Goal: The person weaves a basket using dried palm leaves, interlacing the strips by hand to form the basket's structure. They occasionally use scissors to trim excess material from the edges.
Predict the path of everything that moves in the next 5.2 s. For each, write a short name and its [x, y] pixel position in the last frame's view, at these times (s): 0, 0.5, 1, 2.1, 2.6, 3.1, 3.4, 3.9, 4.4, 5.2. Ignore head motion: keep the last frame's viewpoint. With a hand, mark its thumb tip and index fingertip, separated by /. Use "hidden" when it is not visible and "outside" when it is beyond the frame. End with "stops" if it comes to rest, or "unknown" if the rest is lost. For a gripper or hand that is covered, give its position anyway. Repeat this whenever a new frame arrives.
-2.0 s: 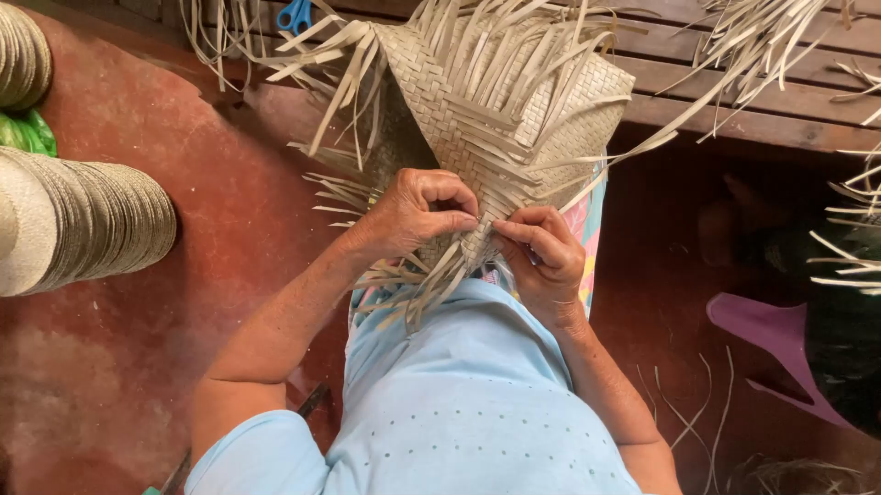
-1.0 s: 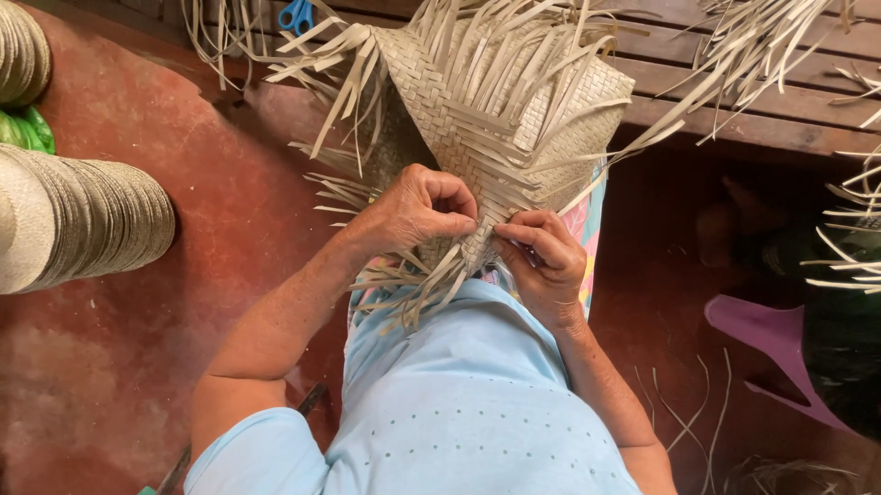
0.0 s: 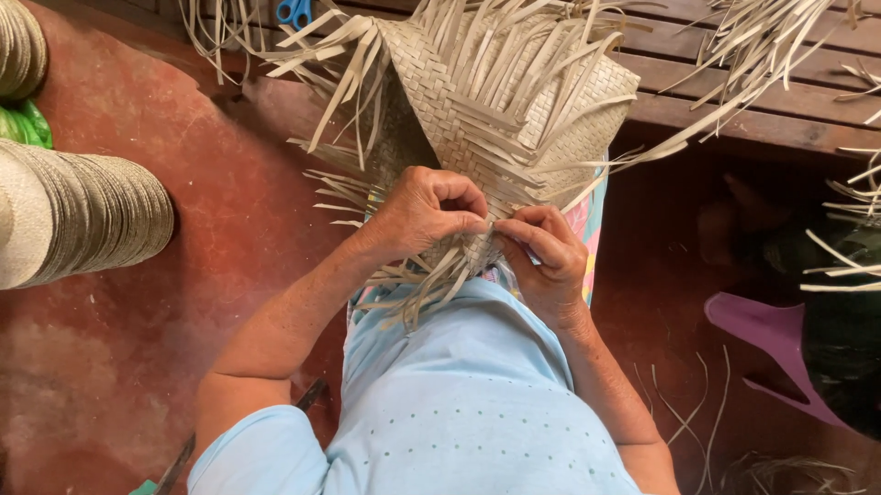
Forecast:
left hand: [491, 227]/[488, 216] [413, 170]/[404, 179] [477, 210]/[455, 217] [462, 203]/[463, 232] [459, 222]/[465, 226] [464, 242]/[459, 256] [443, 207]/[461, 194] [463, 291]/[462, 285] [463, 223]/[476, 213] [469, 216]/[475, 213]
right hand: [496, 232]/[497, 222] [510, 236]/[488, 217] [555, 260]/[535, 243] [508, 237]/[482, 226] [494, 234]/[476, 223] [481, 221]/[478, 211] stops

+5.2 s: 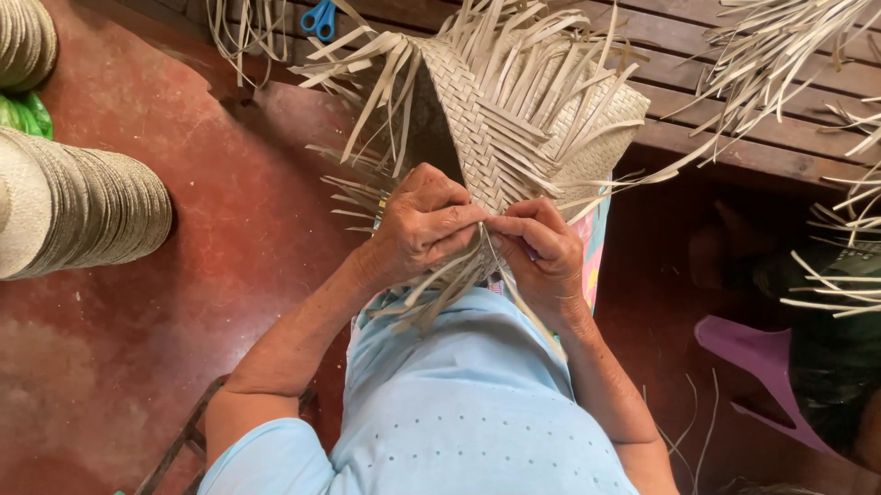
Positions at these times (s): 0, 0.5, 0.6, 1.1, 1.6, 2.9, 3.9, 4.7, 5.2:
left hand: [482, 221]/[488, 218] [441, 245]/[457, 241] [447, 206]/[465, 191] [478, 286]/[480, 282] [472, 228]/[468, 228] [474, 227]/[477, 211] [471, 208]/[456, 232] [482, 218]/[461, 242] [464, 198]/[448, 244]
right hand: [491, 230]/[490, 218] [493, 227]/[488, 220] [495, 229]/[493, 219] [491, 233]/[489, 221] [491, 234]/[490, 223] [506, 240]/[478, 225] [569, 291]/[545, 270] [557, 280]/[571, 273] [509, 245]/[496, 236]

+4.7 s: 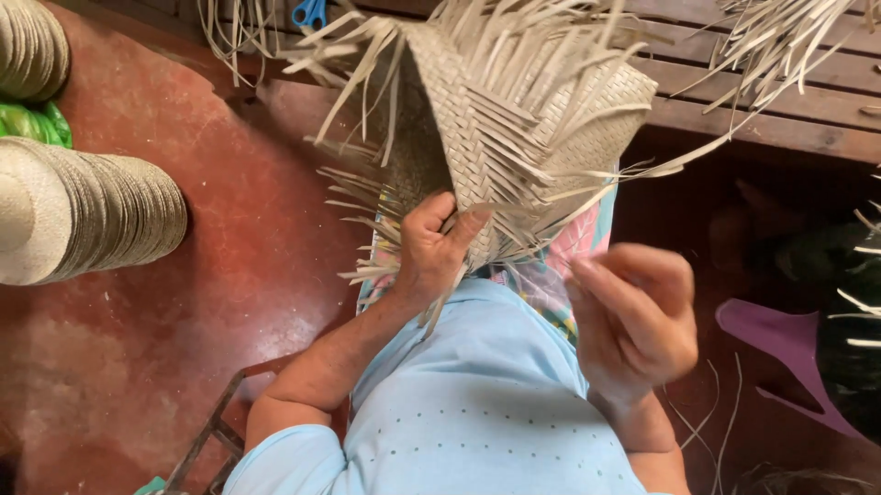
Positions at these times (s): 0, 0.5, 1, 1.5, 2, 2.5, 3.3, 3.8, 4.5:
left hand: [480, 210]/[460, 235] [461, 190]/[446, 237] [477, 204]/[467, 237] [480, 224]/[483, 226] [482, 218]/[487, 218] [478, 226]/[475, 215] [491, 224]/[486, 215] [474, 210]/[470, 159] [467, 192]/[453, 213]
right hand: [556, 272]/[569, 264] [509, 235]/[496, 227] [494, 234]/[490, 225] [492, 236]/[490, 227] [493, 237]/[495, 223] [494, 240]/[496, 227] [496, 234]/[499, 223] [518, 236]/[491, 218] [569, 266]/[552, 250]

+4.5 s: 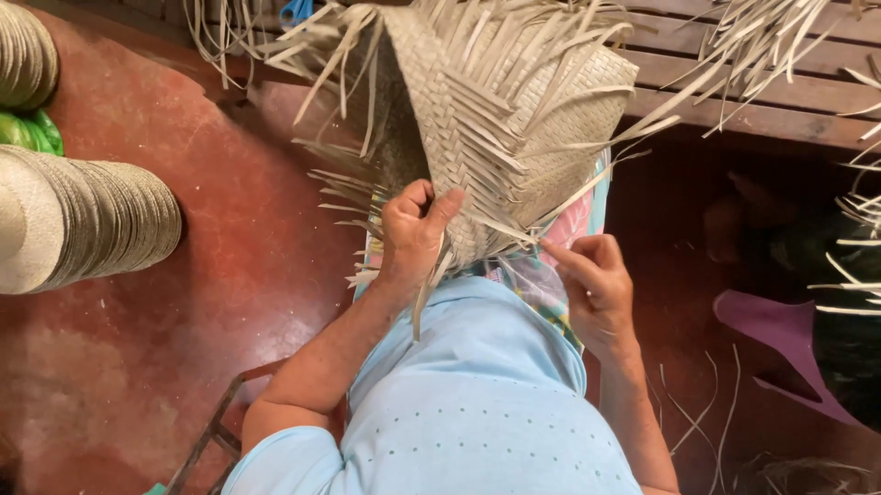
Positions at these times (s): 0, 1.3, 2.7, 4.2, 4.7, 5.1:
left hand: [459, 190]/[445, 211] [459, 186]/[445, 216] [479, 250]/[482, 247] [499, 222]/[492, 205] [494, 244]/[473, 208] [476, 209]/[457, 218]
right hand: [563, 262]/[545, 245] [504, 233]/[490, 227] [498, 226]/[498, 219] [503, 232]/[499, 222] [510, 231]/[487, 212] [554, 262]/[531, 242]

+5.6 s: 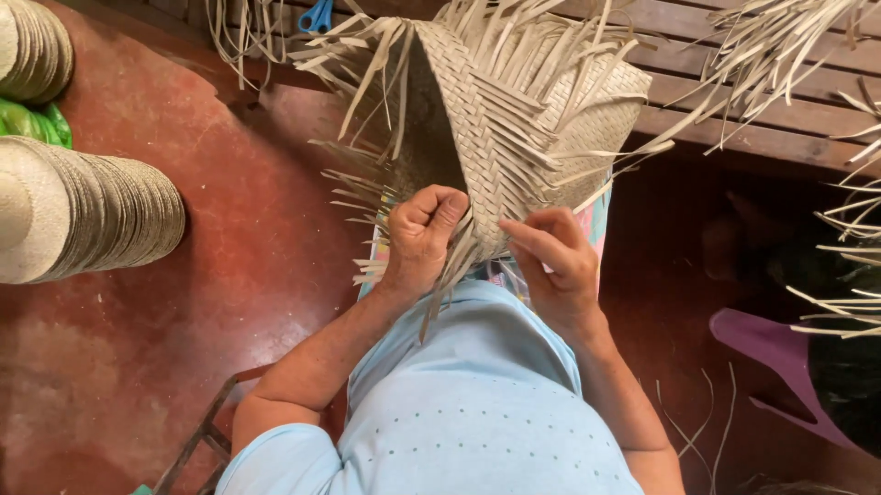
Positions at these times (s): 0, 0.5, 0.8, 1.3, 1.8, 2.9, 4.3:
left hand: [460, 194]/[465, 213] [468, 204]/[470, 210] [476, 215]/[477, 212] [470, 227]/[467, 239] [470, 219]/[482, 218] [474, 224]/[472, 222] [482, 214]/[466, 225]
right hand: [515, 239]/[502, 225] [505, 226]/[488, 216] [499, 228]/[488, 215] [481, 226]/[481, 214] [486, 226]/[486, 216] [488, 227]/[486, 217] [510, 232]/[487, 214]

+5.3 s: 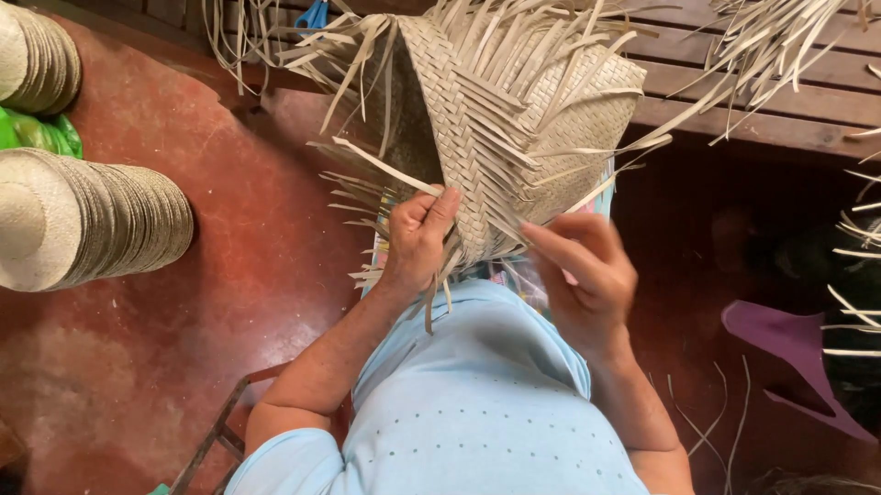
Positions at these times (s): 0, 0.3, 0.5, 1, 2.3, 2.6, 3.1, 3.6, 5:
left hand: [449, 192]/[444, 228] [466, 192]/[463, 204] [466, 195]/[458, 209] [460, 203]/[455, 225] [482, 219]/[482, 217] [479, 223]/[479, 219] [489, 218]/[488, 207] [476, 215]/[459, 232] [455, 188]/[442, 211]
right hand: [533, 243]/[525, 230] [499, 231]/[483, 219] [500, 232]/[482, 224] [486, 230]/[484, 221] [491, 233]/[493, 219] [491, 234]/[495, 221] [501, 233]/[483, 220] [504, 233]/[481, 218] [508, 233]/[494, 228]

